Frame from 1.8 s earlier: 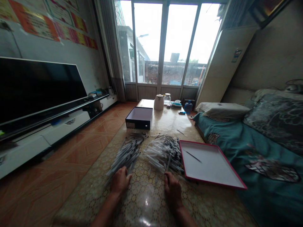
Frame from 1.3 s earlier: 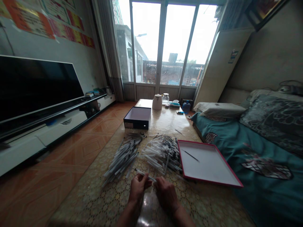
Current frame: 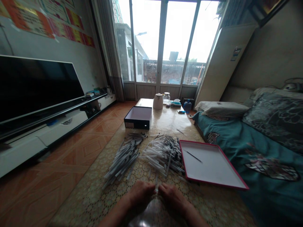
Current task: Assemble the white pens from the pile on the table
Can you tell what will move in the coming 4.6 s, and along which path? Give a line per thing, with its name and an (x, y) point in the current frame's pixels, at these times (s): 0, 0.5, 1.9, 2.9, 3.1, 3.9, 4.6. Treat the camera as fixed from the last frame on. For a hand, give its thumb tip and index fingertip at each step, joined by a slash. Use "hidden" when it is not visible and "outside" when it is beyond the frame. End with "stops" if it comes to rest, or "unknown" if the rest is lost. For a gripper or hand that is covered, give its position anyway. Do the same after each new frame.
white pen: (155, 187) (149, 172) stops
left hand: (154, 193)/(152, 194) (152, 168)/(155, 172) (145, 171)/(145, 171) stops
right hand: (163, 193)/(162, 196) (170, 158)/(169, 158) (160, 173)/(159, 180) (159, 176)/(158, 178) (160, 175)/(158, 181) (159, 176)/(158, 179) (160, 177)/(159, 179)

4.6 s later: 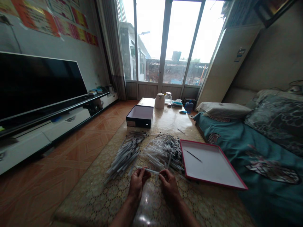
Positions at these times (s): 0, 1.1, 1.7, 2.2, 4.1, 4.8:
white pen: hidden hidden hidden (144, 166) (146, 172) (147, 173)
left hand: (146, 168)/(146, 168) (141, 163)/(142, 162) (134, 166)/(134, 162) (145, 164)/(143, 165) (144, 166)/(144, 165) (144, 171)/(143, 171)
right hand: (160, 174)/(159, 176) (175, 165)/(177, 163) (172, 169)/(171, 165) (162, 175)/(159, 173) (166, 163)/(164, 168) (158, 178)/(157, 175)

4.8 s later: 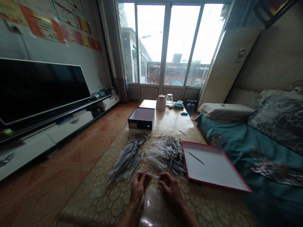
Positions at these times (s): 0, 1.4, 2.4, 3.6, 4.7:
white pen: (149, 175) (151, 175) (151, 175) (147, 164) hidden
left hand: (147, 172)/(146, 172) (147, 172)/(146, 172) (147, 172)/(146, 175) (147, 161)/(147, 164) (143, 164)/(141, 167)
right hand: (160, 179)/(160, 177) (162, 178)/(160, 183) (162, 179)/(161, 178) (177, 153)/(177, 155) (162, 181)/(158, 180)

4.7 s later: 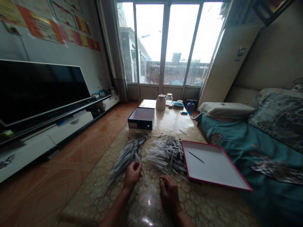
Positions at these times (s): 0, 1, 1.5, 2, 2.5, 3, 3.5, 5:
white pen: (141, 166) (154, 184) (155, 187) (156, 185) (155, 185) (148, 171) (151, 176) (151, 175)
left hand: (143, 164)/(141, 167) (151, 187)/(151, 187) (155, 191)/(151, 195) (155, 189)/(153, 191) (153, 188)/(151, 188) (151, 167)/(153, 169) (147, 173)/(147, 172) (149, 173)/(148, 173)
right hand: (161, 180)/(158, 180) (160, 188)/(158, 190) (163, 192)/(159, 194) (163, 191)/(160, 193) (170, 187)/(166, 190) (174, 156)/(174, 151) (163, 178)/(162, 188) (163, 179)/(162, 178)

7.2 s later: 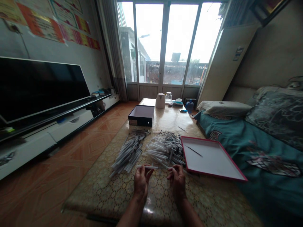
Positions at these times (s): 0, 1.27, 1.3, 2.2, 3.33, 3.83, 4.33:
white pen: (148, 167) (155, 141) (155, 142) hidden hidden hidden hidden
left hand: (144, 165)/(145, 167) (157, 141)/(156, 142) (158, 141)/(157, 141) (135, 166)/(135, 165) (153, 172)/(153, 173) (154, 179)/(155, 178) unknown
right hand: (173, 168)/(173, 168) (175, 140)/(176, 140) (175, 139)/(176, 139) (164, 171)/(161, 170) (159, 173)/(157, 175) (165, 178)/(161, 180) (168, 178)/(165, 181)

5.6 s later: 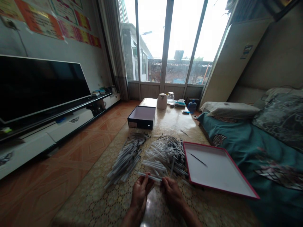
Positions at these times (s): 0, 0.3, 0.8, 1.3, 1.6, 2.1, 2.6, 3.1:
right hand: (163, 177)/(162, 189) (162, 180)/(162, 187) (163, 178)/(162, 187) (163, 179)/(162, 188) (163, 180)/(162, 182) (163, 181)/(162, 186) (163, 181)/(161, 181) (162, 182)/(161, 180)

